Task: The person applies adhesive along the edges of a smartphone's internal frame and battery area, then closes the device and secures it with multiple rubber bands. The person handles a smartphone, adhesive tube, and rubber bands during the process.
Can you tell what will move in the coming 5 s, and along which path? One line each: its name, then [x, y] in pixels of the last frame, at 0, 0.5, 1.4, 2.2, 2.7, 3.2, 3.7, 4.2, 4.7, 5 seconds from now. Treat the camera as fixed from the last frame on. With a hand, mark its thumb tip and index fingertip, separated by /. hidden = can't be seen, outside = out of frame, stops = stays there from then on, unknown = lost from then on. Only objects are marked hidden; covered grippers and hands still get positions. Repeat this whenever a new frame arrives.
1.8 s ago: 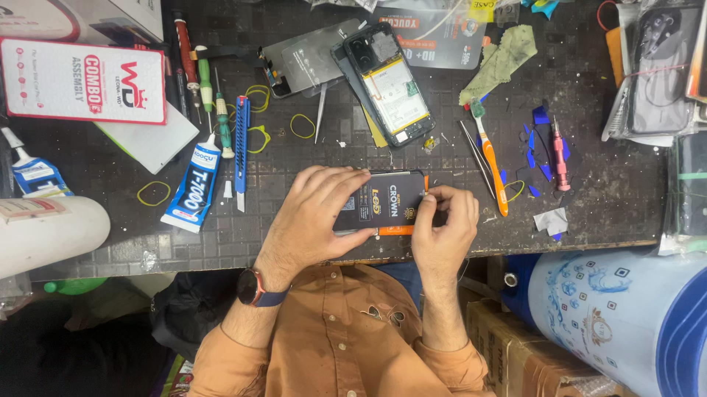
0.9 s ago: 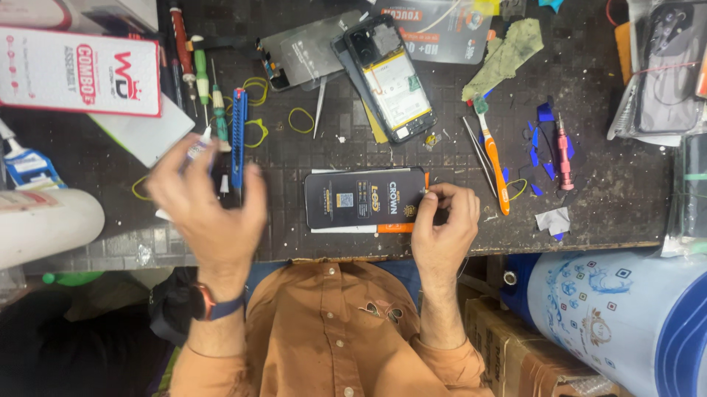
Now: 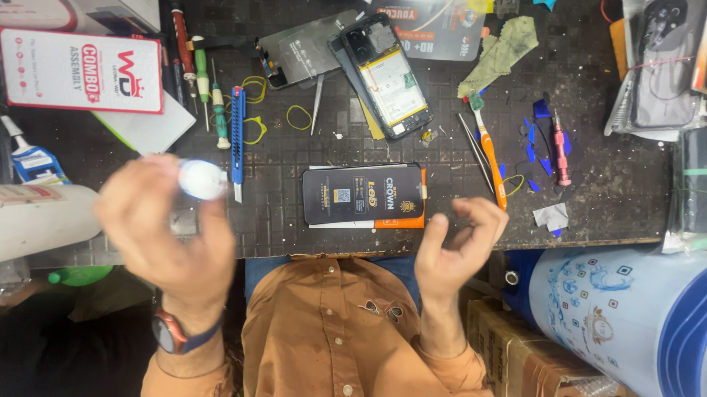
blue and white adhesive tube: [197, 185] [296, 211] [322, 210] [340, 217] [427, 279] [510, 238] [439, 196] [448, 197] [486, 209] [490, 213]
smartphone screen panel with green backing: [362, 194] [362, 194] [362, 194] [362, 194] [362, 194] [362, 194] [361, 192] [364, 191] [379, 181] [351, 173]
left hand: [214, 179]/[173, 170] [327, 239]/[339, 224] [350, 232]/[363, 218] [362, 243]/[330, 210] [416, 311]/[404, 286] [388, 236]/[388, 193] [380, 228]/[382, 168] [385, 227]/[390, 158] [385, 220]/[387, 146] [364, 220]/[353, 138]
right hand: [440, 213]/[459, 203] [370, 235]/[377, 227] [400, 228]/[398, 230] [683, 297]/[640, 258] [464, 270]/[420, 253] [480, 223]/[497, 207] [415, 189]/[429, 191] [424, 193]/[428, 198] [477, 192]/[463, 190] [516, 200]/[478, 192]

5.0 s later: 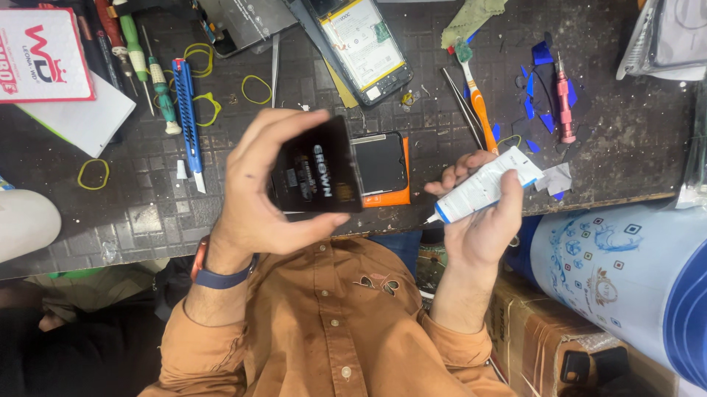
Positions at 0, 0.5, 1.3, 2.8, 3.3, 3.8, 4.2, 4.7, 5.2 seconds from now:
blue and white adhesive tube: [486, 187] [491, 190] [470, 180] [334, 186] [332, 189] [331, 185] [331, 183] stops
smartphone screen panel with green backing: [315, 168] [254, 185] [212, 194] [214, 193] stops
left hand: [341, 213]/[318, 119] [283, 226]/[242, 133] [249, 230]/[213, 139] [258, 230]/[225, 147] stops
right hand: [515, 170]/[473, 163] [542, 190]/[493, 171] [516, 182]/[486, 158] [354, 173]/[342, 166] [350, 175]/[340, 170] [348, 172]/[344, 164] [349, 167]/[345, 160] [349, 167]/[345, 160] [354, 168]/[351, 160]

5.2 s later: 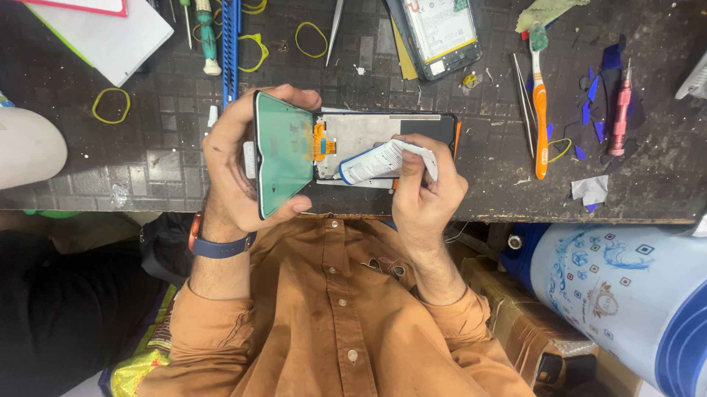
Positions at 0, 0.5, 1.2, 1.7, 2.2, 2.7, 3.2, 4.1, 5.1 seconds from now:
blue and white adhesive tube: [384, 160] [396, 162] [413, 163] [428, 165] [444, 166] [458, 168] [466, 168] [479, 170] [496, 171]
left hand: [314, 199]/[288, 101] [314, 200]/[287, 95] [306, 200]/[280, 89] [305, 200]/[279, 89] [305, 200]/[280, 87] [304, 201]/[279, 88] [306, 201]/[279, 89] [307, 203]/[275, 89] [309, 201]/[274, 96]
right hand: [409, 148]/[403, 138] [421, 150]/[414, 140] [442, 152]/[433, 143] [458, 157]/[449, 147] [474, 160]/[467, 148] [488, 164]/[482, 153] [496, 166]/[490, 154] [510, 167]/[504, 156] [529, 170]/[521, 159]

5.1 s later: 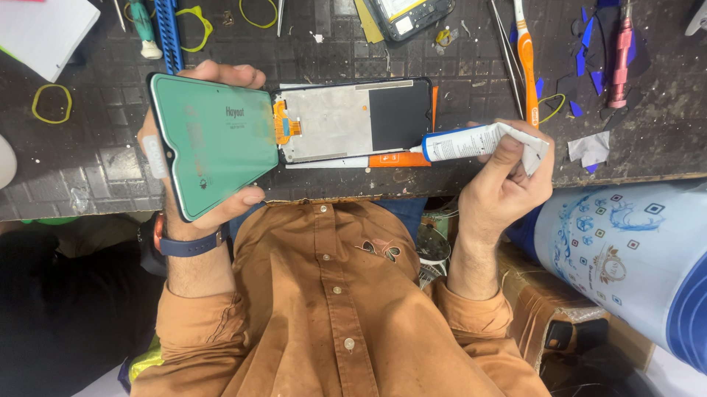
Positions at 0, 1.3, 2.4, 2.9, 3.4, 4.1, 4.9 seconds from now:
blue and white adhesive tube: [478, 141] [501, 143] [510, 138] [511, 136] [515, 141] [326, 159] [319, 155]
smartphone screen panel with green backing: [214, 142] [215, 142] [212, 142] [213, 145] [214, 149] [225, 167] [225, 171]
left hand: [266, 195]/[211, 79] [263, 195]/[210, 78] [262, 194]/[207, 78] [263, 197]/[210, 77] [264, 202]/[216, 79] [275, 209]/[223, 97] [270, 213]/[220, 93]
right hand: [514, 137]/[506, 126] [536, 140]/[532, 128] [546, 137]/[542, 123] [548, 136]/[546, 120] [547, 155]/[546, 131] [352, 166]/[340, 151] [344, 162]/[332, 147]

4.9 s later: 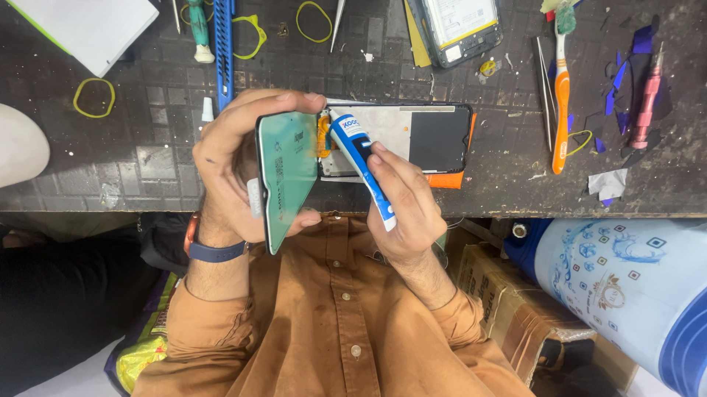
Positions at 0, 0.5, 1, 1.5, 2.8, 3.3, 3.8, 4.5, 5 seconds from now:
blue and white adhesive tube: [362, 163] [371, 161] [379, 160] [392, 160] [413, 159] [423, 160] [430, 159] [441, 156] [449, 157]
smartphone screen panel with green backing: [288, 173] [287, 171] [285, 169] [282, 169] [280, 168] [277, 166] [275, 163] stops
right hand: [384, 172]/[378, 157] [394, 172]/[386, 155] [401, 168]/[395, 155] [411, 167]/[410, 154] [429, 169]/[431, 154] [438, 169]/[441, 155] [443, 167]/[448, 154] [461, 171]/[461, 152] [465, 168]/[471, 152]

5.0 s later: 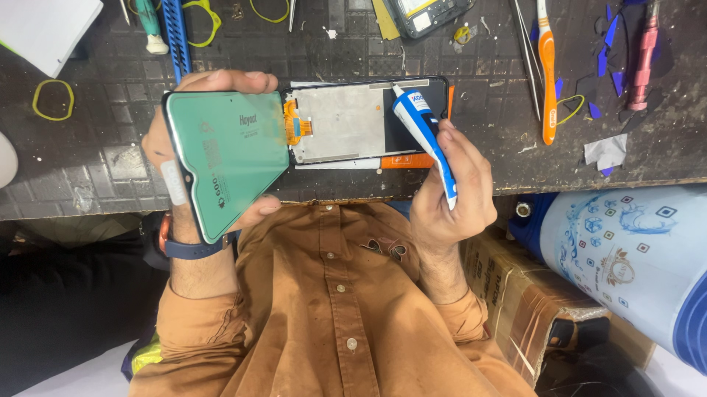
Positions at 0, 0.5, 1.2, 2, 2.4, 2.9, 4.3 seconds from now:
blue and white adhesive tube: [426, 138] [436, 137] [441, 137] [506, 140] [475, 130] [474, 127] [491, 126]
right hand: [445, 148]/[448, 130] [455, 149]/[460, 131] [459, 147]/[464, 132] [524, 157]/[533, 128] [494, 142]/[498, 119] [492, 135]/[498, 118] [512, 139]/[517, 116]

